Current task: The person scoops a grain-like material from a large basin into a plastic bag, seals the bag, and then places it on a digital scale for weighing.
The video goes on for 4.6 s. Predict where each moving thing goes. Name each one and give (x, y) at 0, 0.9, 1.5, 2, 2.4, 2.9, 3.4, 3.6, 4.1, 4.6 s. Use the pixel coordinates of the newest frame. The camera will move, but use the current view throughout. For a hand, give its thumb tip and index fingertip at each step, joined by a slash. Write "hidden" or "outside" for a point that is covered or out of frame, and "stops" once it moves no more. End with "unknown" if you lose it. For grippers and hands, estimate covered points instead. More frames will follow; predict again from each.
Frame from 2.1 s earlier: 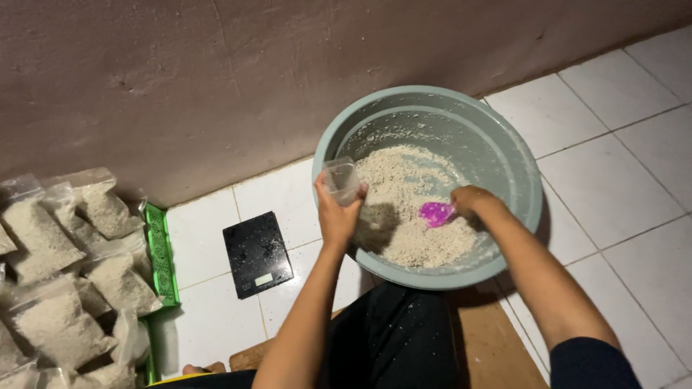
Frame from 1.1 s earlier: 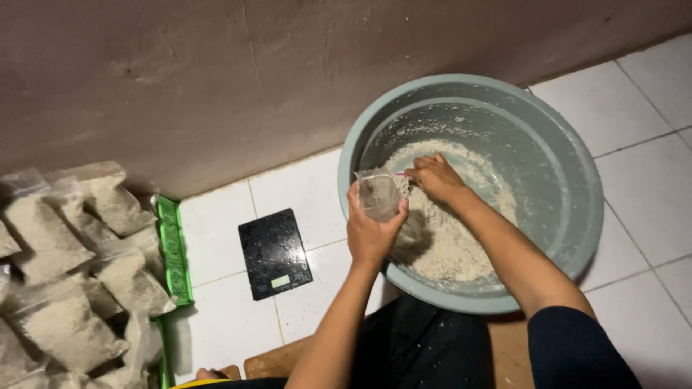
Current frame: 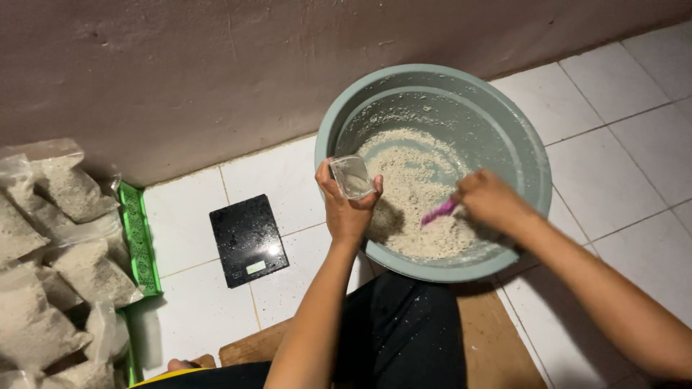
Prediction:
clear plastic zip bag: (353, 179) (352, 177) (360, 177) (360, 175) (361, 176) (365, 176) (379, 183) (380, 180) (401, 189) (427, 203)
purple plastic scoop: (439, 212) (433, 221) (428, 228) (425, 180) (389, 185) (491, 195) (468, 197) (459, 198) (438, 199) (469, 188)
left hand: (382, 180)/(329, 160) (384, 179)/(329, 158) (387, 183)/(333, 156) (386, 183)/(332, 156) (387, 187)/(335, 156) (392, 190)/(339, 157) (399, 205)/(359, 160) (404, 203)/(362, 159) (408, 215)/(391, 170) (426, 231)/(414, 181)
right hand: (460, 212)/(458, 206) (386, 198)/(389, 197) (448, 228)/(449, 224) (441, 179)/(442, 177) (401, 203)/(406, 204) (511, 198)/(515, 197) (430, 209)/(427, 206) (404, 212)/(403, 212) (452, 198)/(449, 202) (499, 180)/(493, 181)

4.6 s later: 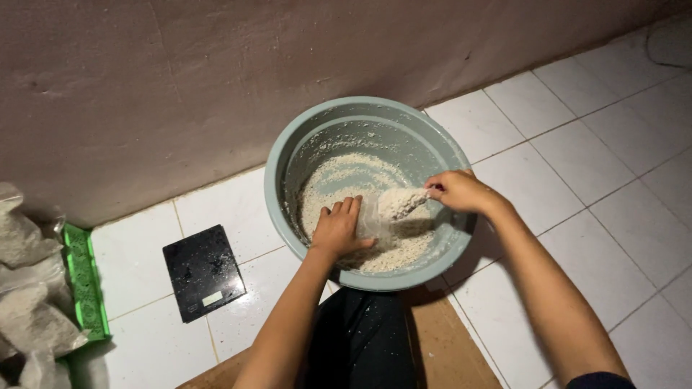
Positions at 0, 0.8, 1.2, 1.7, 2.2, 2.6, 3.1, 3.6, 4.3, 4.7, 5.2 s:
clear plastic zip bag: (372, 218) (345, 220) (339, 219) (339, 216) (342, 216) (354, 213) (346, 212) (348, 215) stops
purple plastic scoop: (404, 202) (408, 196) (425, 200) (404, 212) (381, 226) (398, 197) (412, 198) (424, 199) (373, 227) (388, 213) (383, 194)
left hand: (373, 244)/(359, 199) (356, 241)/(335, 203) (352, 247)/(326, 204) (354, 245)/(325, 203) (358, 238)/(327, 199) (361, 235)/(339, 196) stops
right hand: (428, 192)/(424, 194) (436, 198)/(436, 204) (437, 186)/(438, 191) (358, 207)/(359, 212) (391, 220)/(392, 225) (420, 193)/(420, 195) (357, 214)/(361, 212) (440, 185)/(442, 189) (375, 222)/(378, 226) (399, 209)/(399, 211) (406, 183)/(408, 184)

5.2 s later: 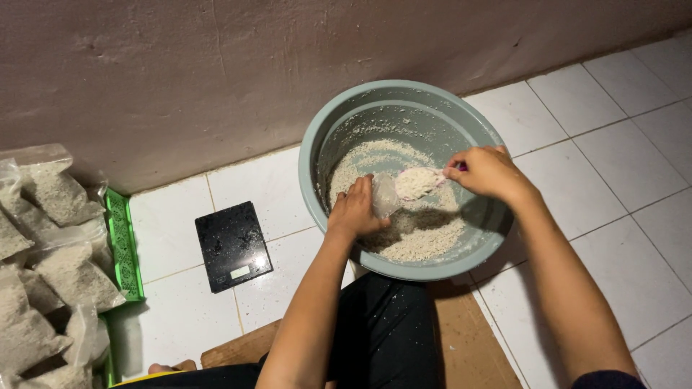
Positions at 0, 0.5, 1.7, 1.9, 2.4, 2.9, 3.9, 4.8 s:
purple plastic scoop: (419, 182) hidden (446, 204) (440, 211) (408, 198) (422, 177) (435, 213) (435, 213)
left hand: (394, 225)/(371, 181) (395, 223)/(369, 180) (392, 219)/(367, 181) (394, 220)/(368, 182) (392, 220)/(369, 184) (393, 221)/(370, 184) (393, 213)/(369, 183) (396, 224)/(390, 201)
right hand: (446, 172)/(447, 173) (392, 194)/(395, 199) (470, 206)/(470, 213) (461, 206)/(460, 212) (424, 198)/(424, 201) (445, 184)/(445, 182) (390, 200)/(388, 196) (418, 171)/(419, 165)

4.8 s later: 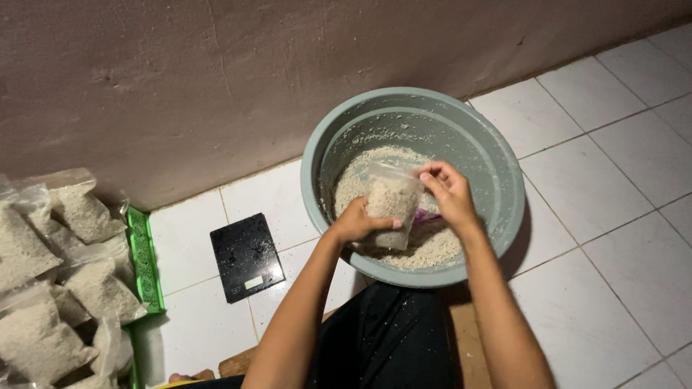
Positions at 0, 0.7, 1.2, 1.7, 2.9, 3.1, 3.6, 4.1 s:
clear plastic zip bag: (391, 204) (398, 212) (394, 205) (400, 211) (397, 221) (387, 222) (364, 209) (375, 211)
purple plastic scoop: (425, 217) (425, 217) (425, 217) (425, 217) (425, 217) (430, 237) (424, 227) (414, 226)
left hand: (403, 230)/(397, 208) (401, 239)/(398, 211) (403, 231)/(395, 206) (399, 192)/(399, 193) (364, 199)/(370, 193) (356, 197)/(363, 191) (325, 190)/(332, 186) (341, 190)/(347, 186)
right hand: (422, 176)/(423, 171) (396, 180)/(389, 177) (446, 170)/(443, 160) (422, 183)/(418, 181) (447, 213)/(441, 196) (451, 208)/(446, 195) (446, 225)/(451, 227) (435, 221)/(427, 222)

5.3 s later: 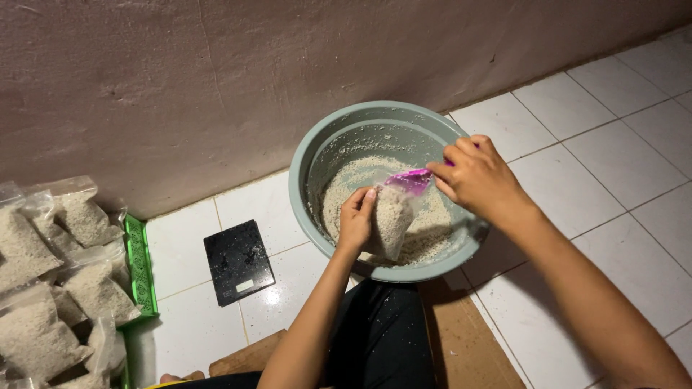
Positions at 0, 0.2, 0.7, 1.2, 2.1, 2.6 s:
clear plastic zip bag: (390, 216) (389, 213) (383, 202) (384, 205) (373, 211) (369, 208)
purple plastic scoop: (412, 180) (420, 166) (402, 225) stops
left hand: (371, 191)/(379, 188) (366, 191)/(375, 188) (362, 193)/(371, 191) (359, 192)/(368, 190) (350, 191)/(360, 191) (339, 189)/(347, 185)
right hand: (434, 176)/(434, 171) (457, 165)/(454, 159) (432, 204)/(427, 189) (414, 190)/(414, 186) (423, 191)/(408, 183) (396, 195)/(401, 184)

